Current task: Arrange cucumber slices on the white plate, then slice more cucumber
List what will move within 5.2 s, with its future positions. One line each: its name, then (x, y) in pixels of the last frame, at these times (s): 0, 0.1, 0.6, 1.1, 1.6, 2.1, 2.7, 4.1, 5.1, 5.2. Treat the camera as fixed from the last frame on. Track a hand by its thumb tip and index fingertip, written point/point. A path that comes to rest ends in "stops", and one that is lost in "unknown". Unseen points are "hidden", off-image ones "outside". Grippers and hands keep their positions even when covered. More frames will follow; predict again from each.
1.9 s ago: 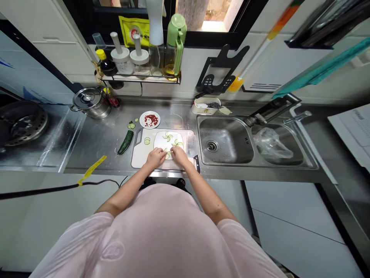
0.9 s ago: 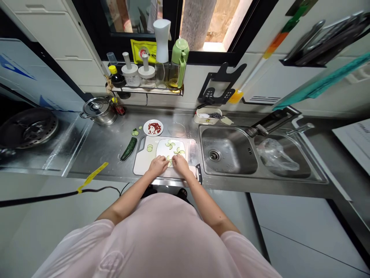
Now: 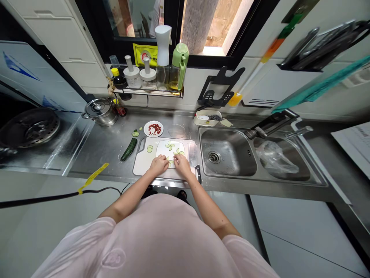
thin cucumber slice: (149, 151) (149, 151) (149, 151) (149, 151) (149, 150) (148, 149) (158, 147) (167, 148) stops
left hand: (169, 163)/(168, 165) (169, 163)/(168, 165) (164, 159)/(164, 159) (149, 150)/(146, 150) (149, 150)/(147, 150) (149, 149)/(148, 148) (157, 147)/(153, 143) (166, 148)/(168, 151) (165, 153)/(163, 144) (165, 153)/(163, 144)
right hand: (176, 159)/(173, 158) (176, 159)/(174, 158) (177, 159)/(174, 157) (180, 159)/(177, 157) (181, 160)/(178, 158) (181, 160)/(178, 158) (178, 154)/(175, 152) (171, 150)/(168, 151) (168, 153)/(166, 154) (168, 153)/(166, 154)

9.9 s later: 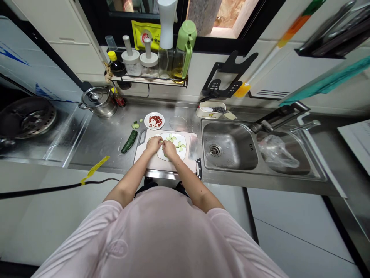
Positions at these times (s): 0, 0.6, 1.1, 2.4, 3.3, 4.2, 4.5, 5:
left hand: (161, 143)/(162, 141) (161, 143)/(162, 141) (160, 143)/(161, 141) (150, 141)/(151, 139) stops
right hand: (165, 144)/(163, 144) (165, 144)/(163, 143) (165, 146)/(164, 146) (178, 142)/(175, 139) (183, 151)/(179, 147) (183, 151)/(179, 147) (183, 150)/(179, 147) (187, 148)/(184, 145)

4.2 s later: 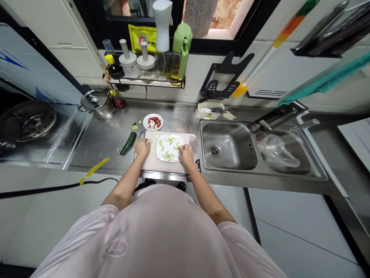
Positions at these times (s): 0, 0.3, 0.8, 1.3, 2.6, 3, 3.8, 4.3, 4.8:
thin cucumber slice: (150, 141) (150, 141) (150, 141) (156, 143) (161, 143) stops
left hand: (149, 143)/(147, 140) (149, 143)/(148, 141) (148, 143)/(148, 140) (156, 145)/(154, 142) (161, 147)/(163, 139) (161, 148)/(161, 138) (160, 147)/(160, 143) stops
right hand: (181, 151)/(178, 148) (182, 151)/(178, 148) (186, 148)/(183, 146) (171, 144)/(168, 140) (163, 146)/(162, 147) (164, 146)/(164, 147) stops

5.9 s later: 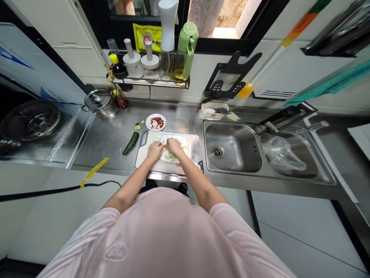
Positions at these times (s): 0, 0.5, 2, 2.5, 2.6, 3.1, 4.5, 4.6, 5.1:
small red chili piece: hidden hidden hidden hidden hidden hidden (158, 122) (159, 122) (167, 122)
left hand: (162, 149)/(165, 147) (162, 150)/(165, 147) (163, 149)/(165, 148) (162, 149)/(165, 147) (161, 149)/(165, 146) (155, 136)/(157, 133) (160, 123)/(161, 123) (161, 121)/(161, 121) (168, 121)/(168, 121)
right hand: (167, 144)/(168, 143) (170, 147)/(170, 146) (171, 147)/(170, 147) (183, 152)/(181, 150) (183, 153)/(181, 152) (178, 155)/(175, 154) (183, 147)/(180, 147) (183, 146)/(180, 146) (175, 128)/(174, 128)

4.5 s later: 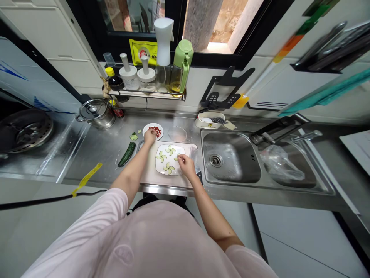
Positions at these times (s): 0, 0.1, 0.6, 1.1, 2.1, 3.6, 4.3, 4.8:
small red chili piece: (155, 132) (155, 131) (164, 134) (169, 137) (173, 146) (170, 148) (170, 149) hidden
left hand: (157, 132)/(157, 133) (157, 131)/(157, 131) (165, 133)/(164, 132) (170, 137)/(168, 136) (164, 144)/(164, 142) (169, 149)/(168, 148) stops
right hand: (180, 158)/(177, 158) (180, 157)/(177, 157) (172, 140)/(171, 140) (170, 137)/(169, 138) (173, 145)/(173, 147) (172, 149)/(171, 150) stops

